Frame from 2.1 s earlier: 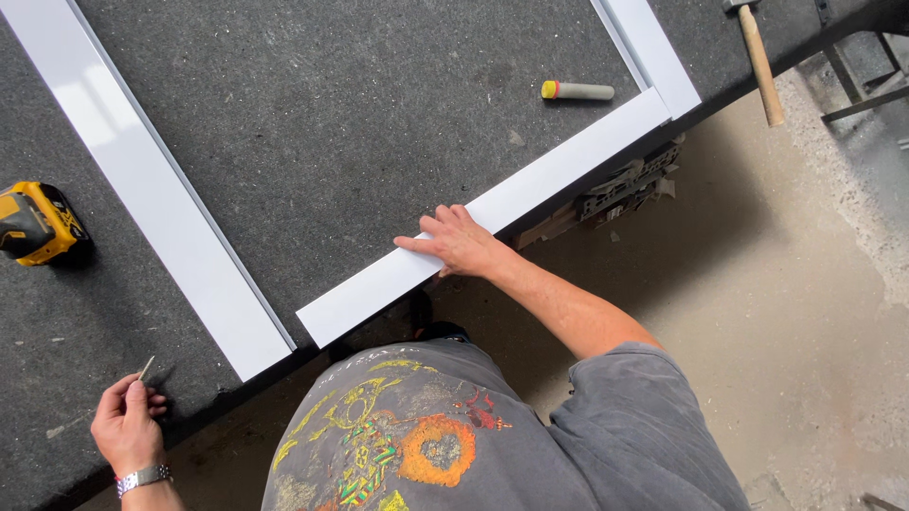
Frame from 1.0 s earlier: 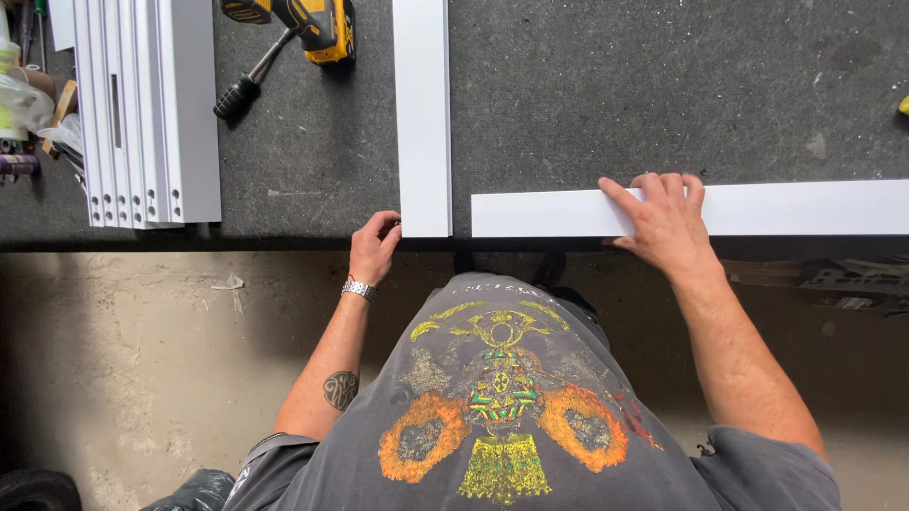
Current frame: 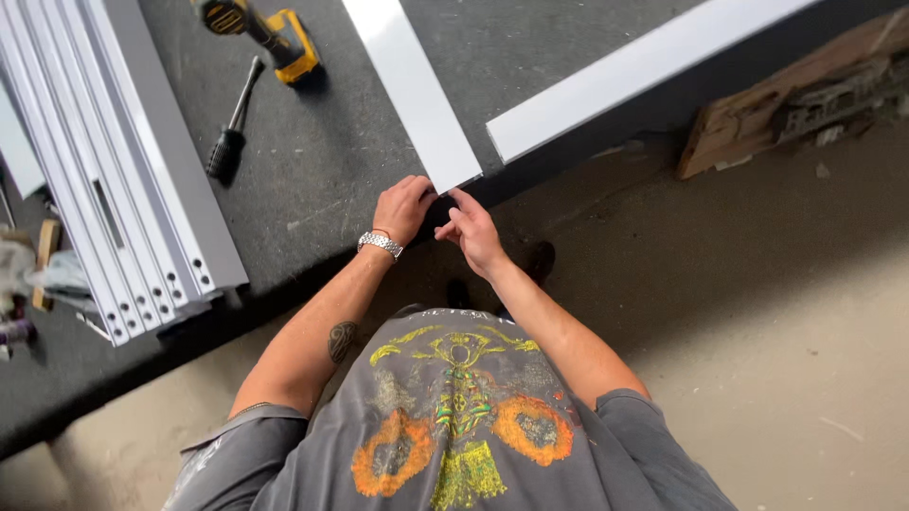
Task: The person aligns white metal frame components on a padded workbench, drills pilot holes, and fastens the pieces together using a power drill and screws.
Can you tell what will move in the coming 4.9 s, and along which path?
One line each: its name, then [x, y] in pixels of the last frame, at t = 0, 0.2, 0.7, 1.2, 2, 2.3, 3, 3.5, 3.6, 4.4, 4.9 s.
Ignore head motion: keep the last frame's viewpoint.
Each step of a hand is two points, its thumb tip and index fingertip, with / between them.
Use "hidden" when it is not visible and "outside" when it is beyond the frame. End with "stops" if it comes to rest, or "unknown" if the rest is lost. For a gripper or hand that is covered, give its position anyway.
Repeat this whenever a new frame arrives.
long white metal frame profile: [412, 88] [412, 88] [412, 88] [412, 88] [429, 91] [430, 100] [435, 97] [437, 98] [436, 93] [433, 97] [424, 73]
short white metal frame rail: [660, 60] [660, 60] [660, 60] [660, 60] [660, 60] [660, 60] [660, 60] [709, 28] [708, 24] [720, 23] [586, 114]
left hand: [434, 197]/[430, 191] [437, 192]/[431, 186] [433, 186]/[431, 178] [435, 184]/[434, 179] [462, 197]/[470, 184] [470, 213]/[461, 199] [484, 194]/[467, 187] [482, 185]/[478, 175] [484, 184]/[482, 176] [484, 182]/[483, 176] [485, 179]/[491, 174]
right hand: [451, 210]/[448, 188] [455, 199]/[450, 179] [448, 191]/[449, 177] [463, 182]/[465, 170] [489, 174]/[475, 176] [490, 170]/[471, 176] [531, 194]/[529, 196] [546, 137]/[528, 102] [543, 129]/[527, 96] [513, 151]/[505, 147] [501, 167]/[499, 164]

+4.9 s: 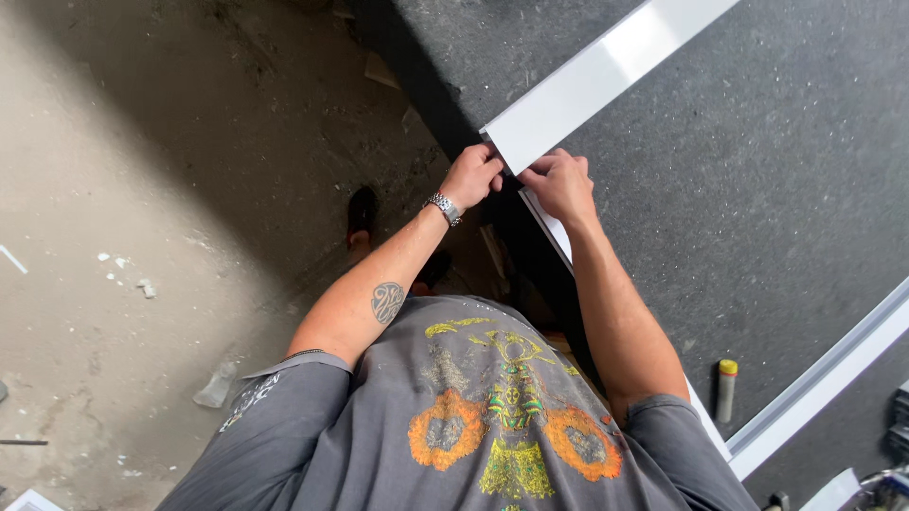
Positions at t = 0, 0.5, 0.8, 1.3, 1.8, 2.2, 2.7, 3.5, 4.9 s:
long white metal frame profile: [604, 74] [630, 43] [636, 44] [619, 63] [614, 68] [611, 68] [610, 73] [604, 76] [587, 73]
short white metal frame rail: [568, 248] [636, 312] [633, 309] [635, 316] [631, 319] [628, 317] [627, 316] [625, 315] [617, 305]
right hand: [519, 177]/[520, 174] [532, 229]/[575, 174] [538, 221]/[576, 173] [538, 222]/[576, 176] [536, 224]/[574, 177] [535, 219]/[574, 172] [538, 214]/[578, 169] [535, 215]/[573, 166] [525, 192]/[566, 146]

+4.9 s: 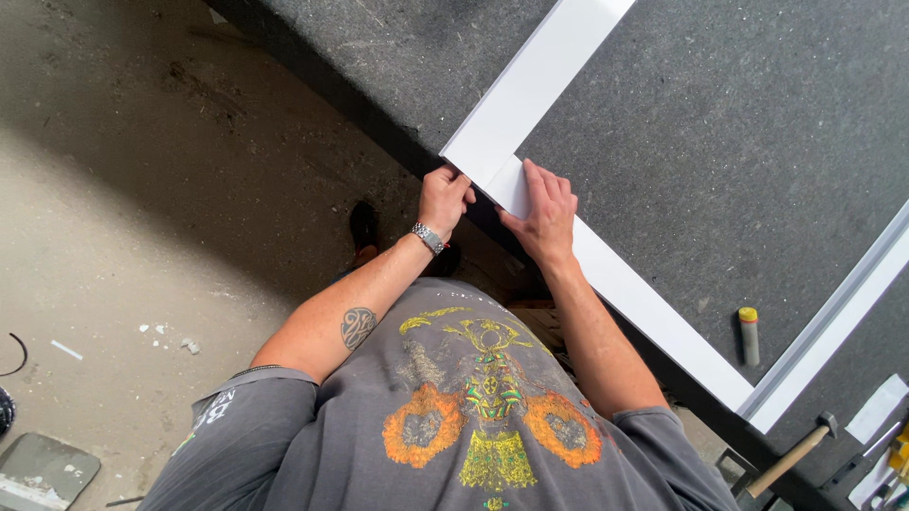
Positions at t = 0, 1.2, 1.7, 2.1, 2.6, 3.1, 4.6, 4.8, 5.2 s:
short white metal frame rail: [618, 284] [632, 290] [632, 290] [632, 290] [633, 297] [625, 286] [633, 285] stops
left hand: [468, 175]/[473, 179] [463, 180]/[467, 184] [324, 222]/[332, 218] [333, 129]/[342, 129] [455, 129]/[465, 115] [455, 130]/[466, 125] [419, 131]/[429, 132] [410, 171]/[440, 167] [447, 179]/[461, 167]
right hand: [500, 212]/[528, 161] [455, 226]/[463, 198] [425, 188]/[462, 169] [430, 173]/[465, 170] [524, 213]/[512, 218] [522, 208]/[509, 211] [448, 170]/[449, 168] [471, 189]/[493, 179] [517, 221]/[554, 175]

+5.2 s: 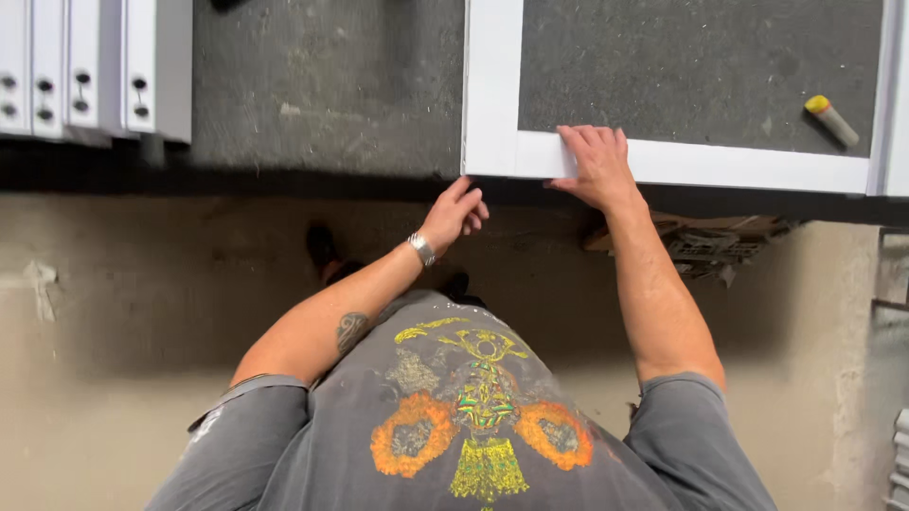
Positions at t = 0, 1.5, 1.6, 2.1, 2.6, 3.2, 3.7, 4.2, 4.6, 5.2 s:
long white metal frame profile: [493, 85] [521, 45] [525, 47] [526, 40] [532, 42] [547, 23] [628, 19] stops
short white metal frame rail: [693, 165] [711, 177] [707, 173] [698, 169] [691, 173] [743, 176] stops
left hand: [477, 193]/[479, 175] [482, 168]/[492, 172] [485, 169]/[494, 171] [484, 166]/[493, 166] [488, 168]/[498, 170] [494, 165]/[501, 169] [483, 162]/[479, 159] [485, 165]/[484, 178] [479, 164]/[476, 173] [468, 192]/[473, 194]
right hand: [555, 184]/[559, 127] [557, 189]/[563, 136] [556, 187]/[562, 136] [551, 185]/[558, 131] [551, 193]/[554, 133] [528, 211]/[516, 203] [512, 218]/[506, 191] [497, 226]/[510, 173] [491, 226]/[497, 176] [480, 212]/[498, 172]

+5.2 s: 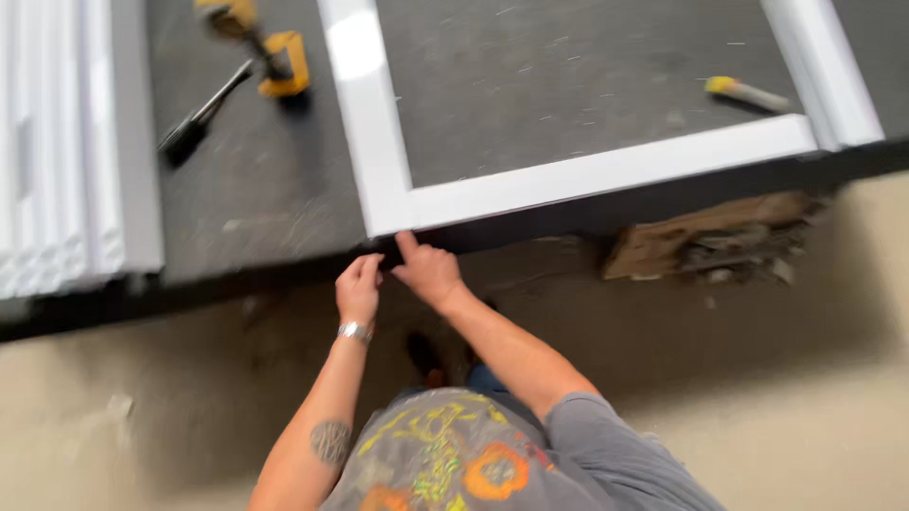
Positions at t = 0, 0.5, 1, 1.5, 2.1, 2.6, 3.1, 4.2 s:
short white metal frame rail: [618, 169] [618, 169] [618, 169] [618, 169] [618, 169] [618, 169] [618, 169] [598, 179]
left hand: [374, 257]/[382, 257] [368, 237]/[370, 226] [376, 229]/[378, 220] [375, 231]/[378, 222] [377, 232]/[377, 220] [382, 250]/[384, 235] [397, 259]/[393, 239] [414, 253]/[399, 235]
right hand: [398, 271]/[404, 232] [391, 267]/[403, 229] [389, 265]/[395, 231] [389, 266]/[401, 232] [388, 254]/[400, 230] [394, 253]/[399, 232] [403, 266]/[402, 239] [467, 225]/[449, 194]

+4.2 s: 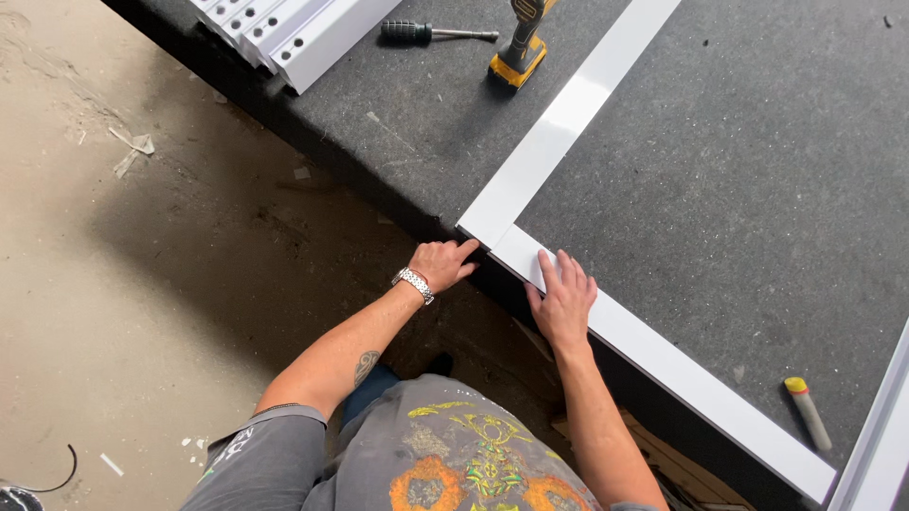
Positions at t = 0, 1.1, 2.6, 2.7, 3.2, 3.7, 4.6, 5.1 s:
short white metal frame rail: [659, 359] [638, 357] [613, 298] stops
left hand: [472, 266]/[475, 243] [478, 266]/[477, 238] [425, 258]/[448, 241] [400, 257]/[425, 238] [383, 230]/[394, 229] [445, 204]/[454, 204] [401, 197]/[414, 197] [466, 209]/[479, 215]
right hand: [529, 288]/[541, 255] [507, 269]/[513, 244] [443, 240]/[475, 231] [447, 238]/[477, 233] [457, 235]/[479, 241] [479, 253]/[495, 255] [474, 263]/[471, 261] [465, 237]/[480, 232]

